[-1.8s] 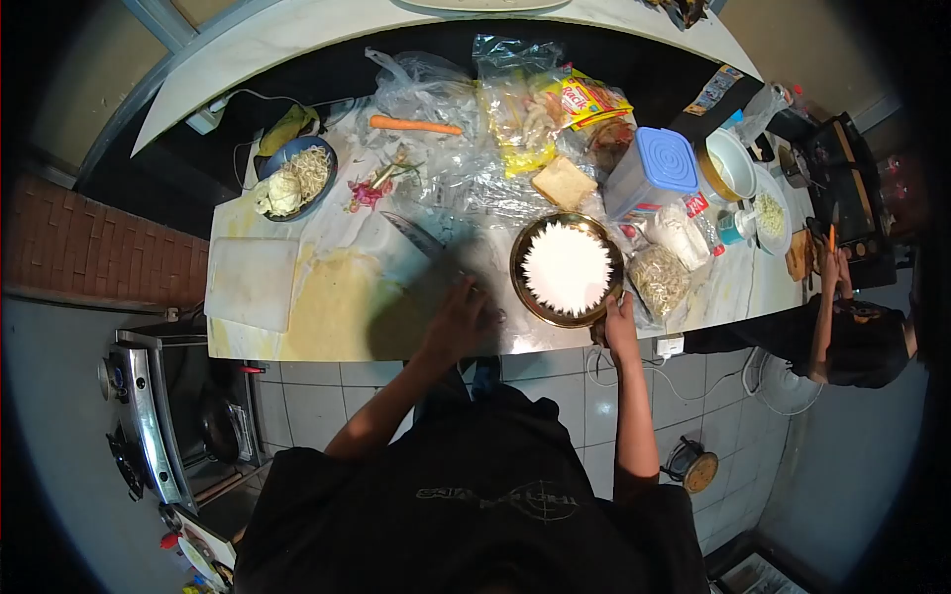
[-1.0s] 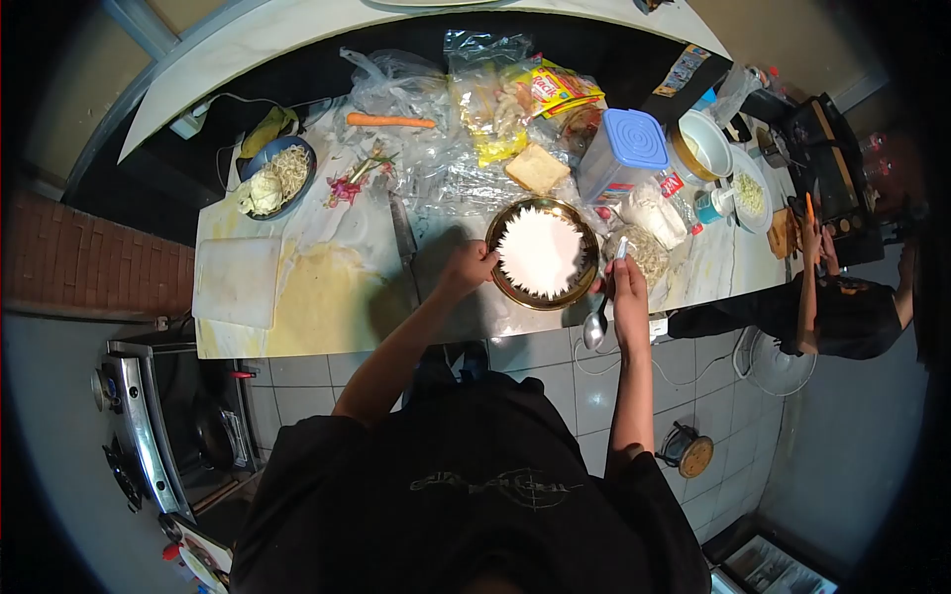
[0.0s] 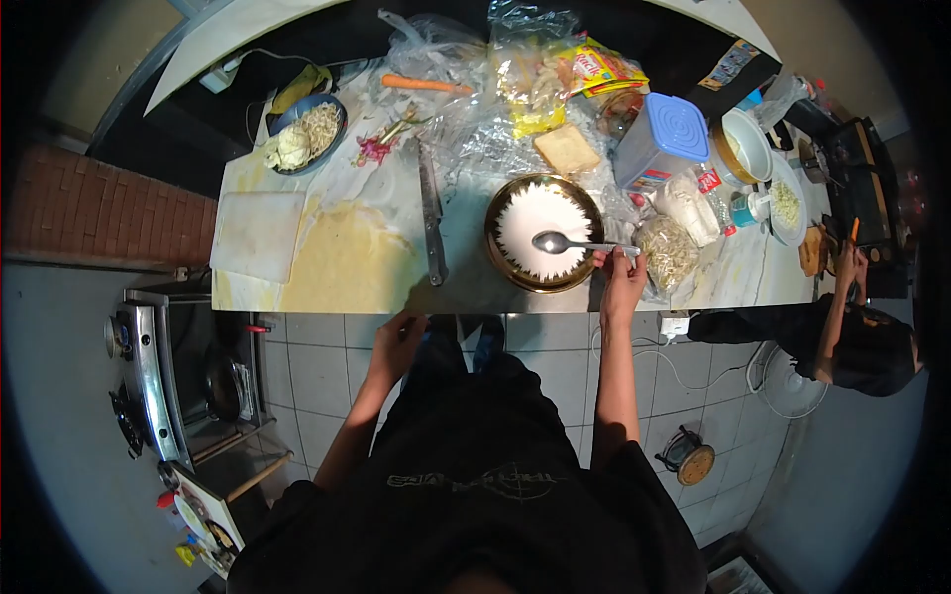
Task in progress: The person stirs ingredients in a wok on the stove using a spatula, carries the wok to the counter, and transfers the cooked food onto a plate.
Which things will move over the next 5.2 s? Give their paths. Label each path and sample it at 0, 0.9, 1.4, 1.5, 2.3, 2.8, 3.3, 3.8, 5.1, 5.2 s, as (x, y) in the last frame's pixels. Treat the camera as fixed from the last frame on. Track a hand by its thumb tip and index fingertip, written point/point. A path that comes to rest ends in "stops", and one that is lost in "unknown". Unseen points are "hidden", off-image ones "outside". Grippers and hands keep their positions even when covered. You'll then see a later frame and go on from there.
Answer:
metal spoon: (576, 245) (531, 264) hidden hidden hidden hidden hidden hidden hidden hidden
slotted metal spatula: hidden hidden hidden hidden (124, 423) (110, 424) (123, 415) (119, 425) (115, 437) (114, 440)
black wok: (224, 388) (224, 388) (224, 388) (224, 388) (224, 388) (185, 355) (187, 349) (193, 368) stops
left hand: (423, 316)/(424, 316) (292, 415)/(299, 414) (219, 483)/(228, 481) (216, 486)/(223, 483) (154, 484)/(158, 482) (128, 454)/(133, 455) stops
right hand: (618, 244)/(617, 244) (435, 372)/(455, 356) (304, 404)/(313, 396) (275, 411)/(276, 412) (127, 422)/(120, 417) (104, 419)/(105, 416) (123, 416)/(123, 414) (116, 416)/(114, 416) (106, 420)/(108, 428) (105, 423)/(106, 429)

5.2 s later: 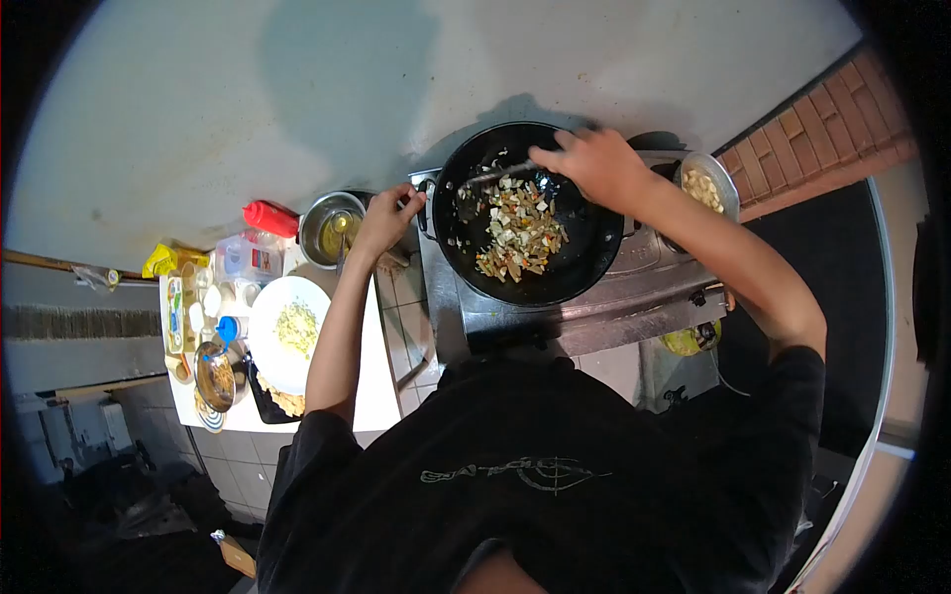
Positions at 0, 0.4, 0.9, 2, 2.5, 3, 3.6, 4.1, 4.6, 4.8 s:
slotted metal spatula: (498, 175) (509, 202) (538, 204) (564, 162) (554, 230) (552, 265) (565, 296) (540, 265) (545, 252) (567, 243)
right hand: (569, 160)/(540, 149) (560, 182)/(542, 173) (606, 194)/(565, 186) (609, 148)/(603, 142) (584, 239)/(584, 235) (588, 333)/(575, 282) (601, 367)/(588, 316) (561, 334)/(559, 285) (569, 302)/(570, 270) (603, 311)/(600, 282)

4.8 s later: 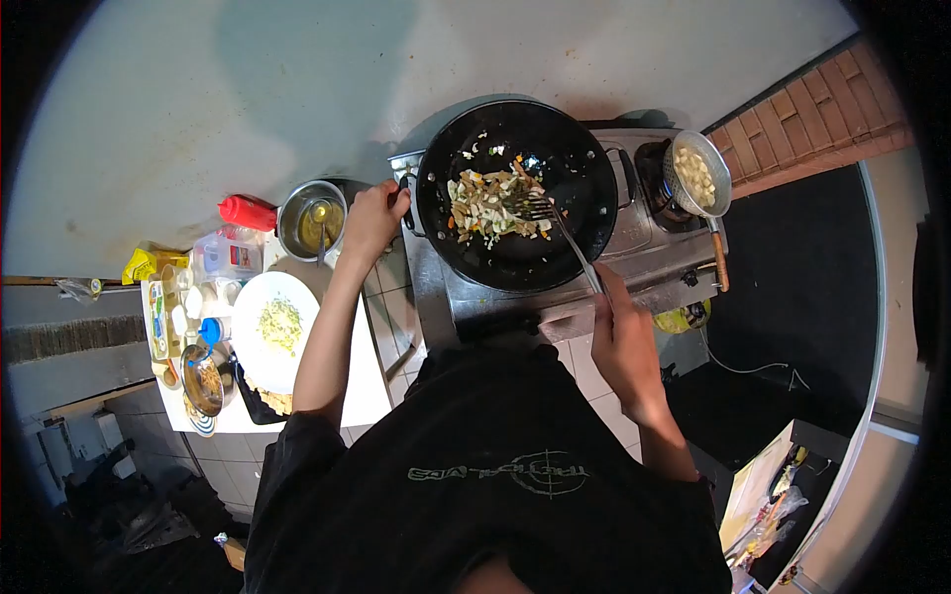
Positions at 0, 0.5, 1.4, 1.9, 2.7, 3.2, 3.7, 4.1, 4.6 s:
slotted metal spatula: (562, 227) (574, 216) (505, 188) (494, 174) (504, 159) (555, 176) (545, 225) (552, 252) (560, 285)
right hand: (600, 298)/(597, 268) (603, 277)/(602, 246) (571, 226)/(552, 196) (529, 155)/(514, 148) (540, 140)/(533, 139) (580, 157)/(590, 163) (578, 277)/(569, 236) (604, 328)/(583, 277) (604, 350)/(578, 298)

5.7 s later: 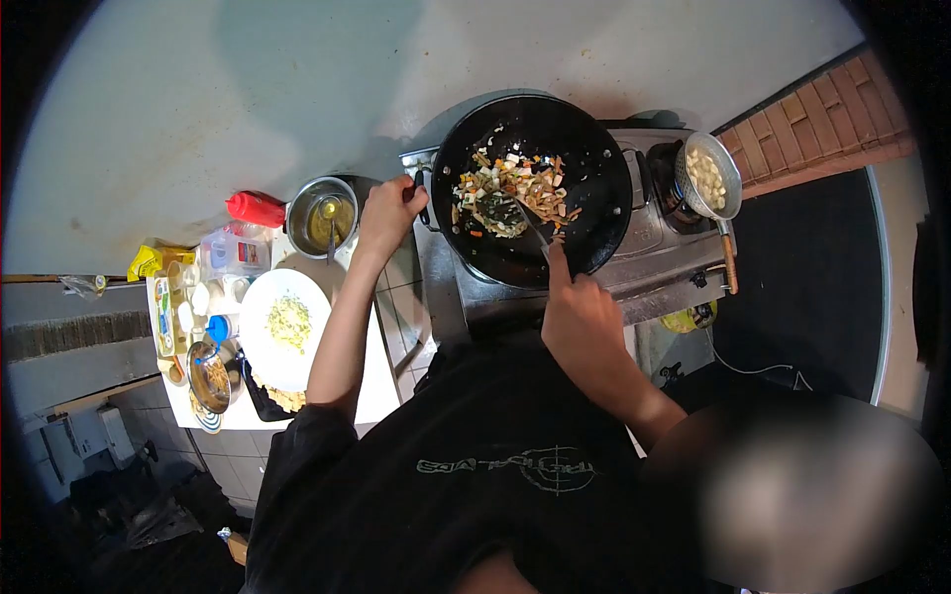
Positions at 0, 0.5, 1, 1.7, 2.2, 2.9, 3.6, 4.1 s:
slotted metal spatula: (526, 221) (504, 251) (540, 241) (516, 112) (568, 131) (552, 239) (583, 282) (570, 259)
left hand: (424, 184)/(412, 190) (424, 192)/(412, 198) (424, 191)/(412, 198) (421, 188)/(410, 190) (423, 185)/(411, 188) (424, 185)/(412, 192) (425, 185)/(412, 191) (425, 206)/(405, 225)
right hand: (558, 298)/(563, 245) (549, 335)/(547, 278) (582, 309)/(579, 259) (563, 113)/(552, 98) (606, 118)/(594, 113) (595, 296)/(580, 254) (626, 354)/(614, 293) (610, 325)/(602, 283)

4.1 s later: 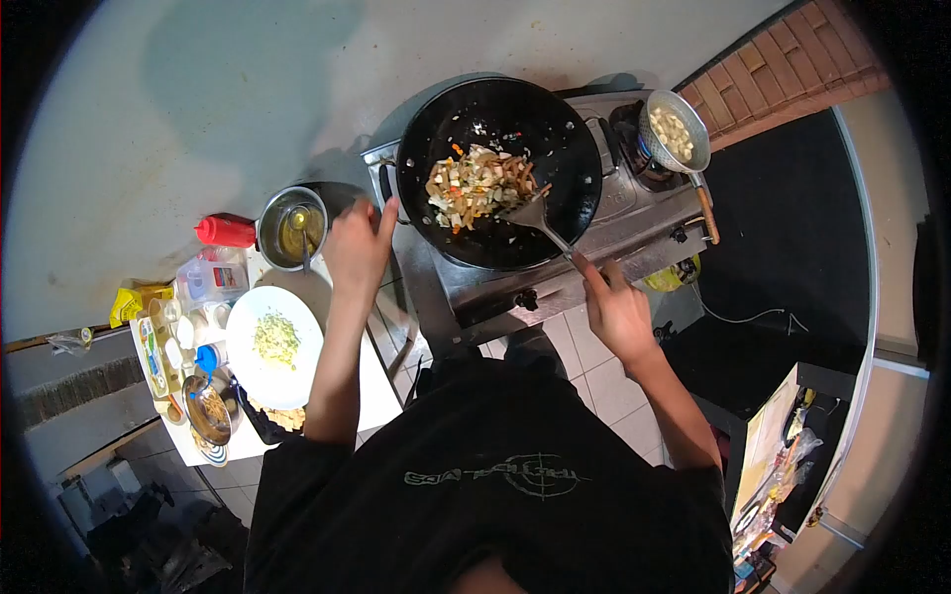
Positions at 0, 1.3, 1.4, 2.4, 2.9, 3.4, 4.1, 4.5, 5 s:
slotted metal spatula: (547, 230) (578, 216) (579, 215) (581, 235) (595, 167) (593, 160) (596, 151) (533, 158) (541, 206)
left hand: (393, 198)/(374, 221) (534, 302)/(514, 302) (533, 301)/(514, 303) (450, 318)/(440, 328) (431, 307)/(425, 317) (453, 298)/(443, 305) (484, 299)/(474, 303) (381, 178)/(376, 184) (382, 178)/(374, 184)
right hand: (597, 291)/(582, 249) (609, 237)/(598, 217) (614, 235)/(601, 215) (620, 263)/(607, 239) (642, 215)/(625, 177) (643, 213)/(633, 175) (633, 139)/(621, 131) (540, 140)/(564, 140) (602, 253)/(583, 218)

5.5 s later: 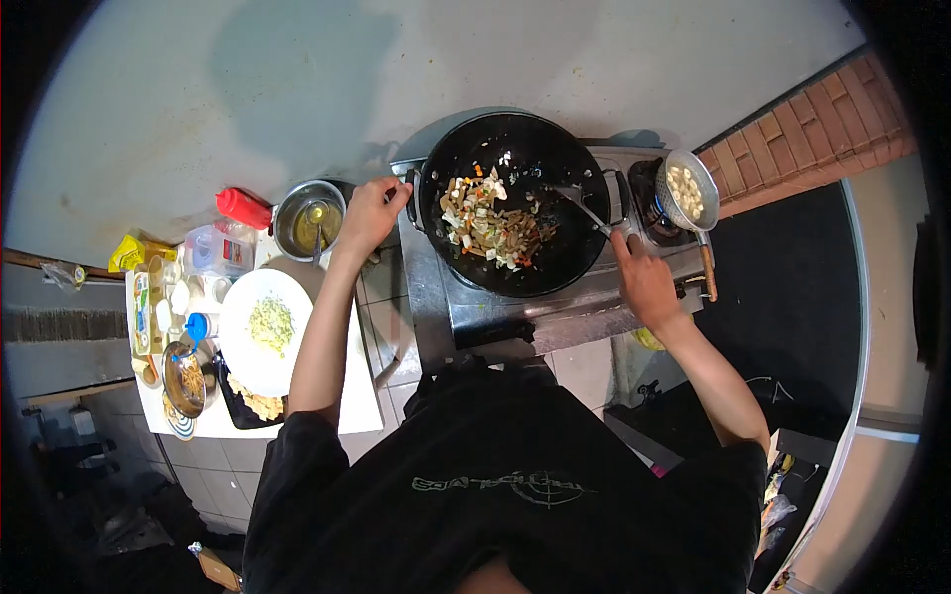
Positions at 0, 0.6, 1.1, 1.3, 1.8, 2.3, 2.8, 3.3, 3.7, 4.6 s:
slotted metal spatula: (588, 212) (596, 201) (598, 262) (578, 247) (624, 269) (633, 263) (499, 145) (515, 135) (530, 162) (542, 242)
left hand: (409, 182)/(398, 189) (426, 236)/(412, 252) (539, 344)/(512, 355) (540, 341)/(519, 351) (520, 330)/(514, 340) (519, 330)/(507, 344) (395, 180)/(383, 190) (415, 184)/(402, 194) stops
right hand: (632, 263)/(618, 229) (638, 251)/(642, 230) (645, 295)/(630, 268) (624, 287)/(610, 262) (656, 301)/(653, 279) (665, 293)/(664, 271) (550, 129)/(536, 115) (577, 130)/(560, 116) (600, 161)/(588, 148) (591, 295)/(576, 262)

